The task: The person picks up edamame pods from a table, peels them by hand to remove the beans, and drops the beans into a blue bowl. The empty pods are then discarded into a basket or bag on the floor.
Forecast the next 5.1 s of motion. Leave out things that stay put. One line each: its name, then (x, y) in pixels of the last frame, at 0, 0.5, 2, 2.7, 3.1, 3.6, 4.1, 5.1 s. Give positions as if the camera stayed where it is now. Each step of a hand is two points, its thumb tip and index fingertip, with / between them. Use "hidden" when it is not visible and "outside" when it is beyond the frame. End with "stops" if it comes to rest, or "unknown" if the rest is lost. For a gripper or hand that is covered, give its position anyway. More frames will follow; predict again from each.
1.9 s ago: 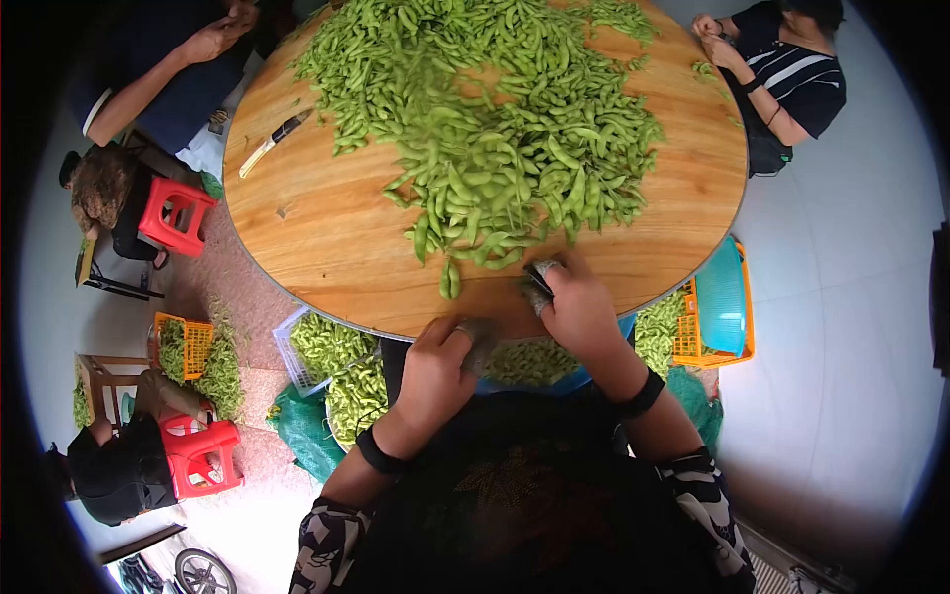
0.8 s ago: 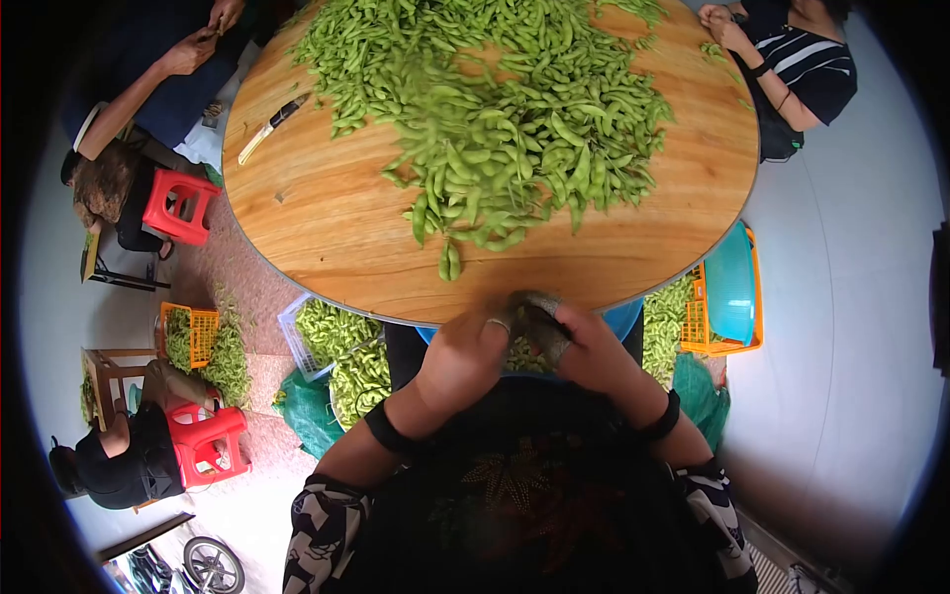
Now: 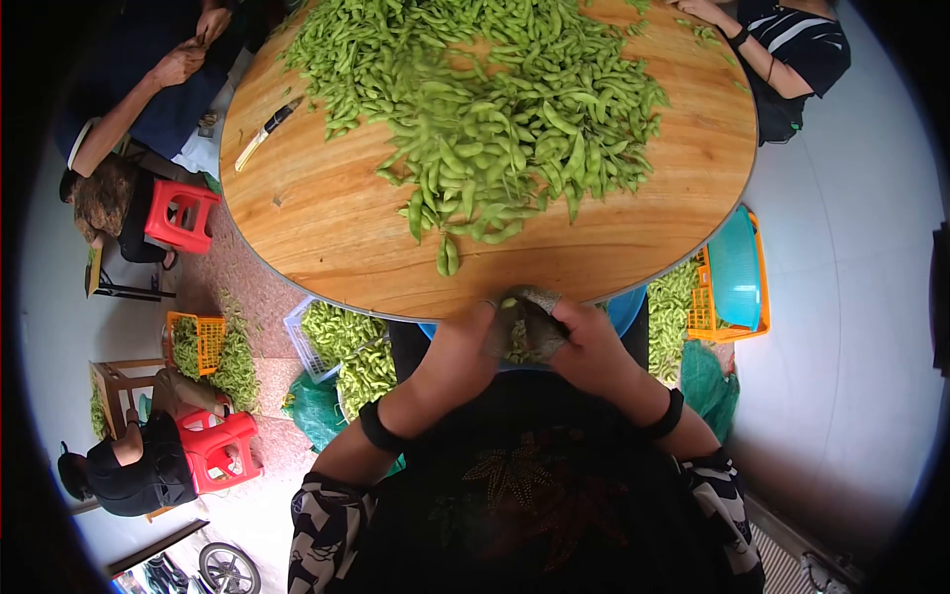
small dark-handled knife: (549, 319) (545, 328) (524, 298) (532, 301) (535, 307) (539, 321) (552, 317) (511, 314)
green edamame pod: (511, 304) (520, 328) (502, 288) (504, 291) (507, 307) (514, 314) (523, 322) (392, 330)
left hand: (495, 324)/(495, 313) (501, 366)/(520, 359) (498, 316)/(507, 300) (497, 319)/(500, 305) (501, 330)/(504, 344) (504, 334)/(497, 326) (509, 335)/(513, 342) (379, 365)/(389, 323)
right hand: (535, 336)/(522, 296) (535, 341)/(537, 313) (524, 326)/(508, 287) (522, 318)/(510, 310) (538, 310)/(508, 306) (529, 327)/(517, 292) (550, 330)/(523, 314) (503, 328)/(505, 303)

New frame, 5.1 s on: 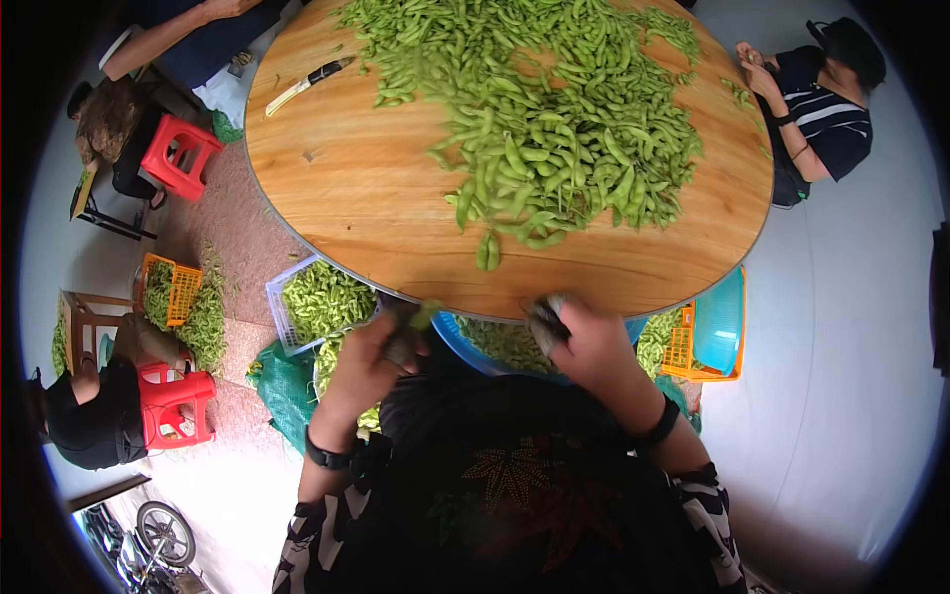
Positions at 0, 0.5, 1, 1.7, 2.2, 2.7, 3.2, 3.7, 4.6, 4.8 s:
small dark-handled knife: (549, 319) (556, 264) (597, 270) (566, 326) (572, 323) (572, 331) (573, 260) (584, 315) (571, 327) (579, 329)
green edamame pod: (491, 252) (523, 247) (543, 259) (539, 321) (541, 314) (538, 350) hidden hidden hidden hidden
green edamame pod: hidden hidden hidden (557, 257) (557, 257) (557, 257) (550, 256) (551, 295) (548, 317) (549, 322)
left hand: (402, 349)/(421, 308) (437, 297)/(441, 274) (511, 285)/(522, 265) (528, 334)/(530, 334) (541, 321)/(529, 314) (528, 349)/(541, 335) (368, 302)/(356, 281) (540, 316)/(545, 316) (542, 324)/(542, 317) (532, 334)/(536, 347)
right hand: (539, 331)/(545, 308) (540, 267)/(553, 254) (586, 269)/(592, 238) (559, 344)/(534, 316) (559, 338)/(543, 317) (549, 348)/(559, 321) (566, 273)/(575, 248) (574, 327)/(571, 288) (565, 344)/(549, 325) (563, 358)/(550, 341)

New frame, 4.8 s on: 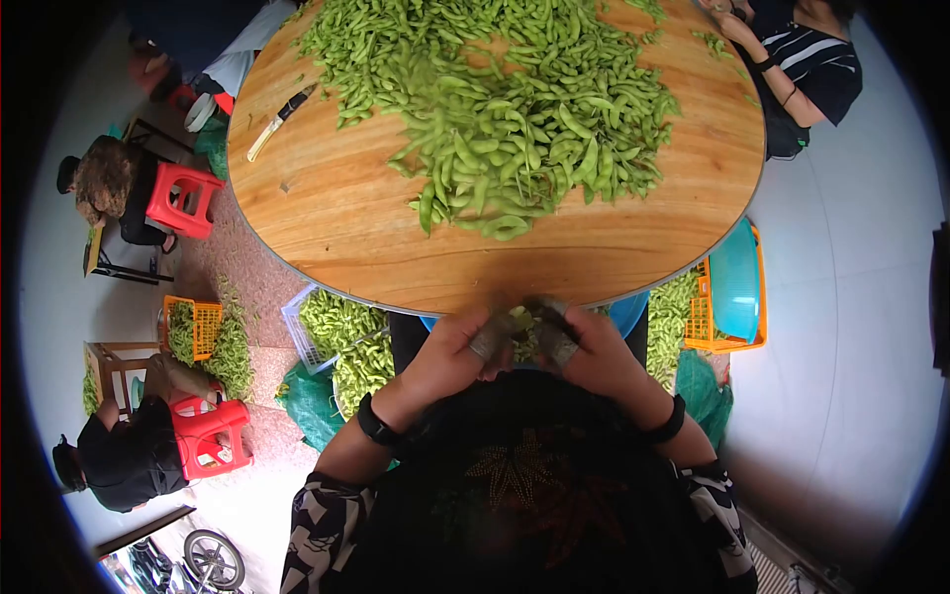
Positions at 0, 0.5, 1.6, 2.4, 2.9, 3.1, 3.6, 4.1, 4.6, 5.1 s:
small dark-handled knife: (554, 318) (552, 329) (545, 297) (545, 292) (532, 339) (542, 323) (537, 251) (532, 293) (520, 306) (522, 307)
green edamame pod: (518, 315) (517, 341) (503, 318) (504, 310) (511, 334) (437, 319) hidden hidden hidden hidden
green edamame pod: hidden hidden hidden hidden hidden hidden (507, 234) (456, 270) (492, 298) (495, 314)
left hand: (502, 329)/(508, 342) (511, 357)/(513, 370) (496, 319)/(497, 325) (493, 314)/(511, 321) (499, 335)/(519, 342) (429, 322)/(449, 319) (381, 314)/(382, 296) (454, 285)/(467, 274) (480, 313)/(482, 299) (469, 317)/(488, 324)
right hand: (538, 350)/(525, 334) (533, 345)/(533, 326) (516, 313)/(518, 309) (516, 304)/(511, 305) (521, 347)/(529, 321) (544, 330)/(550, 311) (514, 257)/(531, 238) (517, 316)/(519, 278) (516, 328)/(500, 289) (535, 322)/(501, 308)

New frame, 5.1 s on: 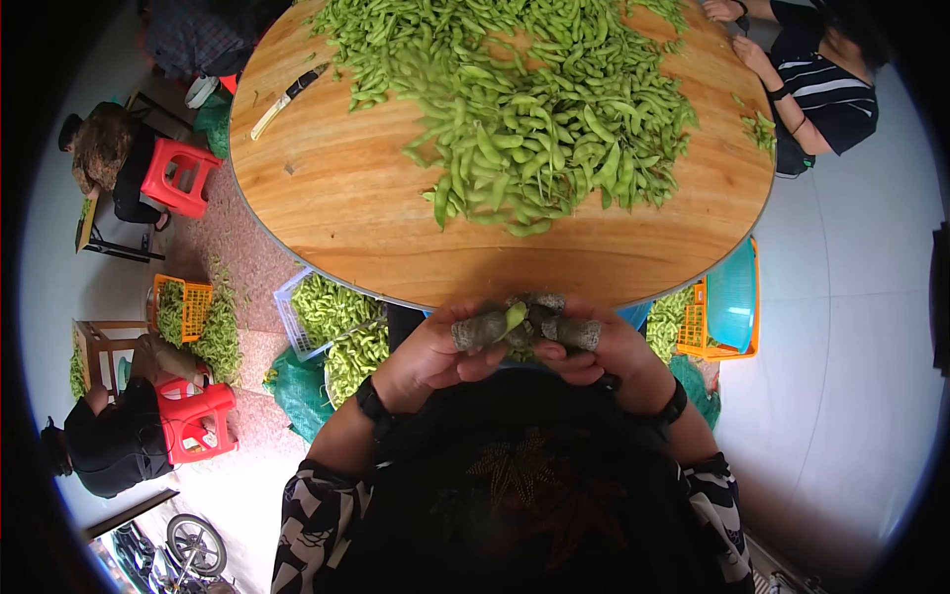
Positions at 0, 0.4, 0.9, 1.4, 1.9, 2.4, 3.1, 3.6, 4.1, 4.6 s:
small dark-handled knife: (543, 310) (547, 310) (555, 316) (550, 310) (558, 308) (558, 247) (568, 295) (566, 284) (557, 312) (562, 315)
green edamame pod: (515, 316) (520, 311) (522, 307) (520, 321) (447, 298) hidden hidden hidden hidden hidden
green edamame pod: hidden hidden hidden hidden hidden (530, 233) (535, 279) (530, 272) (521, 308) (525, 340)
left hand: (490, 318)/(506, 325) (508, 324)/(507, 306) (503, 309)/(514, 310) (509, 326)/(519, 321) (428, 317)/(437, 296) (383, 297)/(375, 272) (520, 298)/(532, 288) (502, 289)/(508, 275) (506, 323)/(502, 307) (520, 346)/(528, 350)
right hand: (555, 327)/(521, 310) (545, 322)/(530, 316) (548, 334)/(530, 320) (539, 330)/(547, 305) (550, 318)/(549, 294) (553, 258)/(557, 233) (562, 312)/(546, 278) (557, 305)/(537, 261) (550, 329)/(526, 307) (544, 339)/(537, 304)

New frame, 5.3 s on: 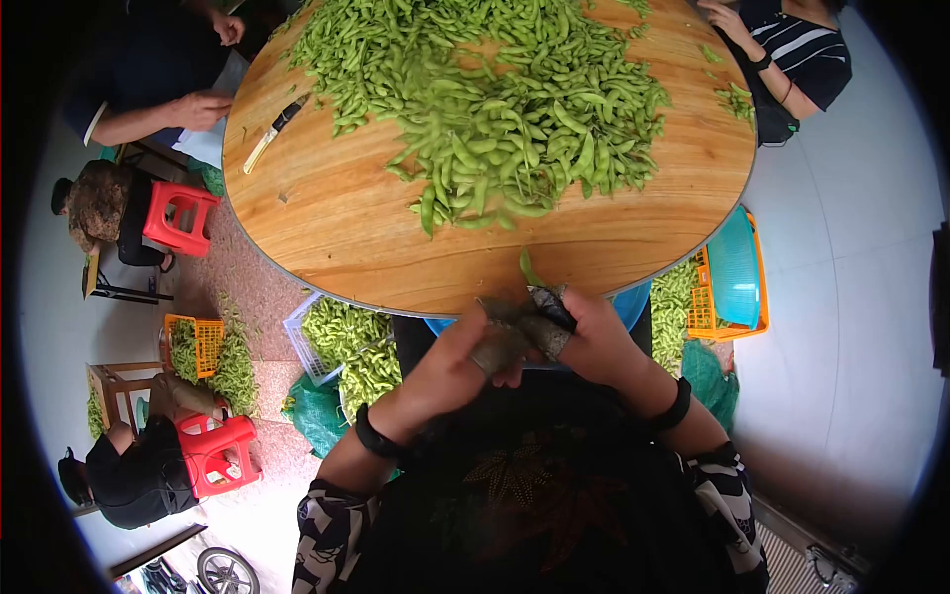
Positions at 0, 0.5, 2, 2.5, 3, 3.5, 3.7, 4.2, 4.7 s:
small dark-handled knife: (551, 307) (549, 307) (571, 300) (549, 305) (540, 290) (551, 297) (556, 297) (535, 315) (551, 317)
green edamame pod: (512, 322) (511, 303) hidden hidden hidden hidden hidden hidden hidden
green edamame pod: (528, 269) (528, 269) (540, 309) (515, 292) (515, 293) (519, 294) (514, 293) (514, 320) (500, 288)
left hand: (514, 343)/(523, 321) (490, 310)/(492, 324) (513, 322)/(524, 313) (504, 306)/(513, 296) (508, 315)/(509, 310) (504, 315)/(505, 313) (507, 319)/(517, 320) (501, 348)/(515, 320) (514, 309)/(521, 294)
right hand: (535, 332)/(534, 307) (529, 321)/(539, 293) (550, 328)/(549, 292) (539, 331)/(524, 288) (538, 301)/(513, 287) (554, 319)/(530, 300) (546, 330)/(530, 309) (530, 329)/(533, 301) (541, 326)/(543, 302)

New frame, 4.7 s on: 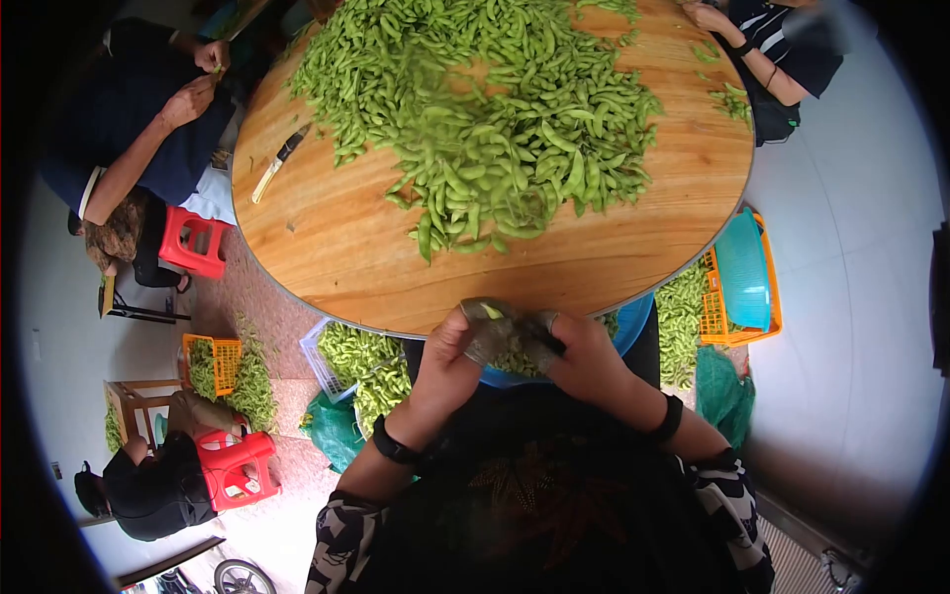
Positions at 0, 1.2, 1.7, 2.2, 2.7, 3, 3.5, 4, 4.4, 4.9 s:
small dark-handled knife: (545, 337) (535, 327) (546, 328) (526, 343) (502, 247) (525, 300) (536, 315) stops
green edamame pod: (491, 312) (507, 331) (518, 334) (505, 352) hidden hidden hidden hidden hidden hidden
green edamame pod: hidden hidden hidden hidden (480, 242) (503, 308) (503, 310) (503, 307) stops
left hand: (505, 331)/(511, 317) (495, 346)/(502, 340) (502, 334)/(510, 343) (498, 366)/(510, 346) (332, 350)/(314, 331) (447, 327)/(453, 307) (500, 328)/(513, 330) (493, 333)/(496, 314) (486, 331)/(489, 319) (488, 325)/(489, 314)
right hand: (535, 345)/(536, 323) (531, 336)/(502, 327) (542, 340)/(523, 342) (524, 355)/(529, 329) (500, 257)/(509, 230) (511, 318)/(512, 290) (530, 339)/(510, 303) (528, 332)/(504, 302) stops

